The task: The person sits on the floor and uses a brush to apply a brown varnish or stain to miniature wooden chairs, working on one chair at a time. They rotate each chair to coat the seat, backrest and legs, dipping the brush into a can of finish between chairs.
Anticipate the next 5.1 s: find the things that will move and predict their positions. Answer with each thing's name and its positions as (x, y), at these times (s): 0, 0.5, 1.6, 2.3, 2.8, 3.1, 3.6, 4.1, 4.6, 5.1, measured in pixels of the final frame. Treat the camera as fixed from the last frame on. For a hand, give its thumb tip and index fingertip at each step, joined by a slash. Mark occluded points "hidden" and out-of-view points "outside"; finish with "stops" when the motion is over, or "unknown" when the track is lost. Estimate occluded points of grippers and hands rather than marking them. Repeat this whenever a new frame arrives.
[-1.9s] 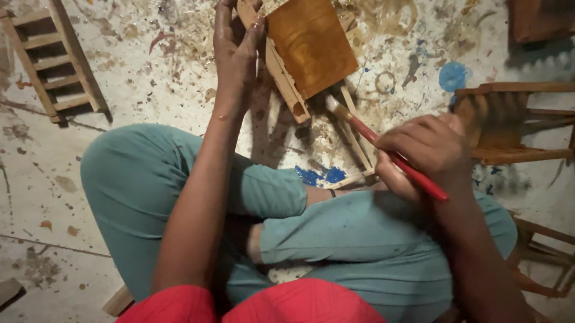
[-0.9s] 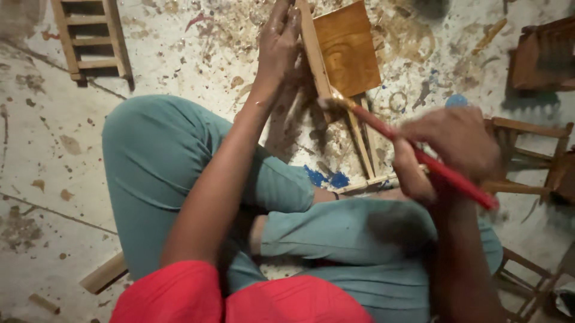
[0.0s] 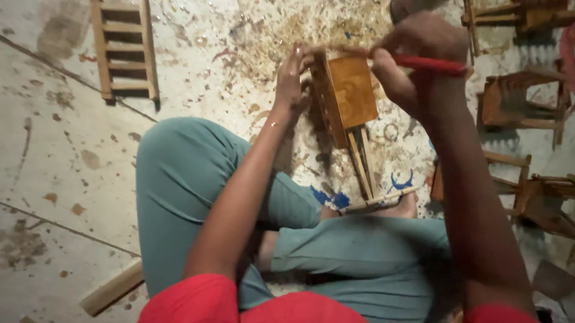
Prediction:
red-handled paintbrush: (391, 59) (426, 184) (396, 118) (395, 62) (412, 173) (387, 87) (426, 169) (415, 159) (527, 77) outside
left hand: (296, 45)/(308, 44) (295, 45)/(310, 46) (300, 51)/(311, 47) (291, 49)/(311, 48) (293, 44)/(306, 46) (290, 44)/(307, 48) (292, 42)/(313, 44) (292, 41)/(310, 43) (295, 40)/(311, 46) (308, 49)/(315, 44)
right hand: (382, 64)/(390, 66) (413, 178)/(413, 173) (396, 113)/(398, 115) (399, 64)/(397, 68) (410, 167)/(412, 165) (387, 88)/(389, 87) (427, 165)/(423, 160) (419, 155)/(417, 155) (519, 56)/(513, 63) outside

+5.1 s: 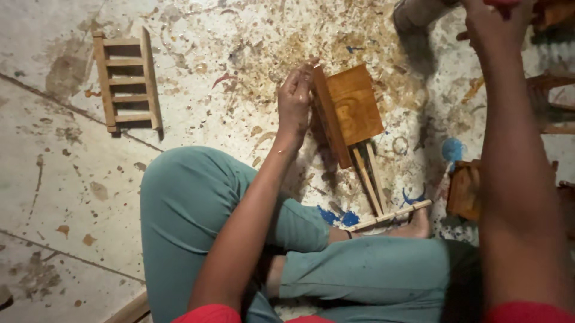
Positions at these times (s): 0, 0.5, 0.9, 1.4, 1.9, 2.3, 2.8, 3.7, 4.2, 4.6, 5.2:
miniature wooden chair with varnished seat and bare legs: (351, 117) (350, 117) (353, 117) (354, 118) (352, 118) (353, 118) (350, 118) (347, 126) (325, 153) (324, 140) (337, 124)
red-handled paintbrush: (499, 4) (476, 48) (515, 68) (459, 120) (443, 124) (466, 130) (460, 132) (455, 162) outside outside outside
left hand: (308, 69)/(316, 62) (306, 69)/(313, 60) (312, 70)/(316, 61) (314, 72)/(317, 69) (314, 74)/(314, 68) (316, 76)/(316, 75) (310, 76)/(313, 78) (322, 87)/(323, 52) (297, 115)/(291, 60) (302, 117)/(294, 67) (321, 145)/(297, 82)
right hand: outside (471, 63)/(484, 36) (511, 68)/(515, 44) (459, 117)/(454, 112) (446, 133)/(441, 126) (460, 132)/(456, 120) (453, 133)/(446, 124) (455, 166)/(451, 154) outside outside outside

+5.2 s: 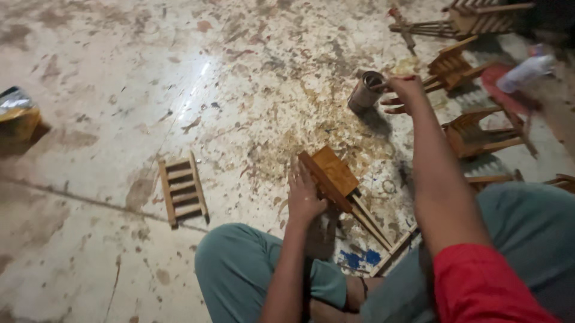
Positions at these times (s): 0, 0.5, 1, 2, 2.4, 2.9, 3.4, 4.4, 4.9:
miniature wooden chair with varnished seat and bare legs: (334, 179) (334, 182) (312, 162) (355, 180) (354, 173) (352, 165) (358, 166) (363, 169) (363, 173)
red-handled paintbrush: (394, 83) (404, 95) (408, 87) (406, 96) (413, 90) (428, 135) (389, 165) (399, 162) (390, 156)
left hand: (328, 199)/(298, 158) (331, 209)/(314, 188) (301, 175)/(297, 178) (367, 227)/(356, 231) (365, 229)/(353, 221) (356, 224)/(349, 209) (361, 231)/(347, 211) stops
right hand: (381, 74)/(383, 78) (391, 87)/(389, 79) (404, 80)/(391, 80) (405, 97)/(400, 89) (413, 88)/(406, 85) (428, 131)/(418, 133) (387, 165)/(383, 164) (393, 164)/(392, 163) (389, 157)/(386, 155)

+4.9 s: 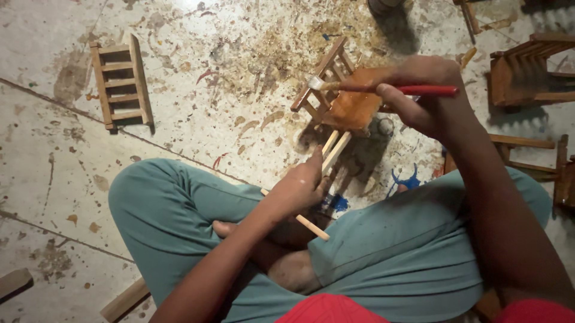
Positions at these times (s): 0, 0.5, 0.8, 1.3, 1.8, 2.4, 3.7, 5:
miniature wooden chair with varnished seat and bare legs: (352, 105) (354, 110) (353, 109) (357, 111) (360, 112) (360, 110) (362, 110) (363, 113)
red-handled paintbrush: (385, 88) (386, 84) (389, 90) (401, 83) (425, 82) (412, 88) (428, 66) (426, 71)
left hand: (325, 179)/(317, 148) (326, 185)/(320, 149) (327, 182)/(320, 149) (327, 185)/(320, 150) (327, 186)/(320, 150) (326, 186)/(319, 152) (325, 187)/(319, 151) (316, 192)/(319, 149)
right hand: (382, 88)/(380, 85) (380, 85)/(380, 81) (387, 91)/(386, 85) (389, 84)/(389, 83) (407, 81)/(411, 79) (400, 91)/(402, 84) (419, 70)/(414, 66) (418, 75)/(418, 69)

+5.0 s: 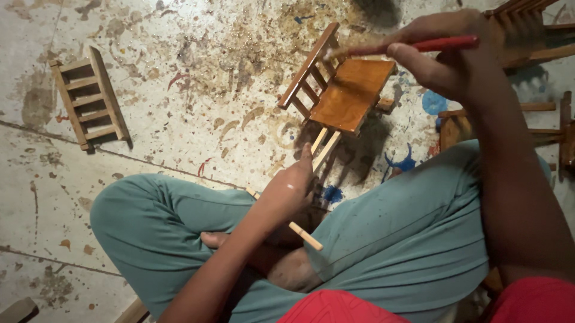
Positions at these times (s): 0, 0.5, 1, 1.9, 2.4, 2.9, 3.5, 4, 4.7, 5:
miniature wooden chair with varnished seat and bare legs: (346, 99) (346, 100) (338, 95) stops
red-handled paintbrush: (402, 48) (415, 35) (389, 49) (386, 58) (373, 52) (373, 58) (376, 60) (382, 61) (386, 33) (378, 40)
left hand: (307, 187)/(304, 143) (309, 187)/(304, 143) (309, 181)/(305, 143) (314, 176)/(304, 142) (312, 176)/(304, 142) (313, 175)/(304, 141) (315, 175)/(304, 142) (315, 177)/(304, 143) stops
right hand: (394, 53)/(394, 46) (403, 39)/(395, 32) (386, 56)/(387, 44) (380, 62)/(380, 50) (369, 63)/(367, 51) (368, 66)/(365, 55) (368, 72)/(361, 60) (373, 66)/(374, 57) (379, 25)/(370, 27) (369, 33)/(363, 37)

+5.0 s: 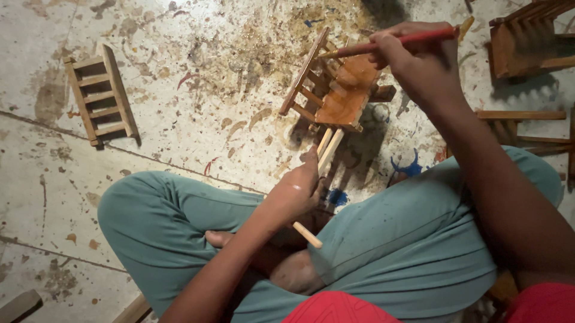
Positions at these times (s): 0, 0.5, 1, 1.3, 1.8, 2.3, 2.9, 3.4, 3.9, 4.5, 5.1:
miniature wooden chair with varnished seat and bare legs: (342, 97) (342, 98) (354, 102) (354, 99) (349, 95) stops
red-handled paintbrush: (388, 44) (393, 56) outside outside outside (416, 22) (411, 28) (426, 28) (415, 32) (413, 40) (374, 93)
right hand: (380, 38)/(373, 41) (391, 52)/(388, 52) outside outside outside (419, 7)/(407, 17) (406, 21)/(398, 26) (419, 26)/(410, 28) (410, 35)/(398, 33) (405, 56)/(395, 45) (369, 108)/(355, 96)

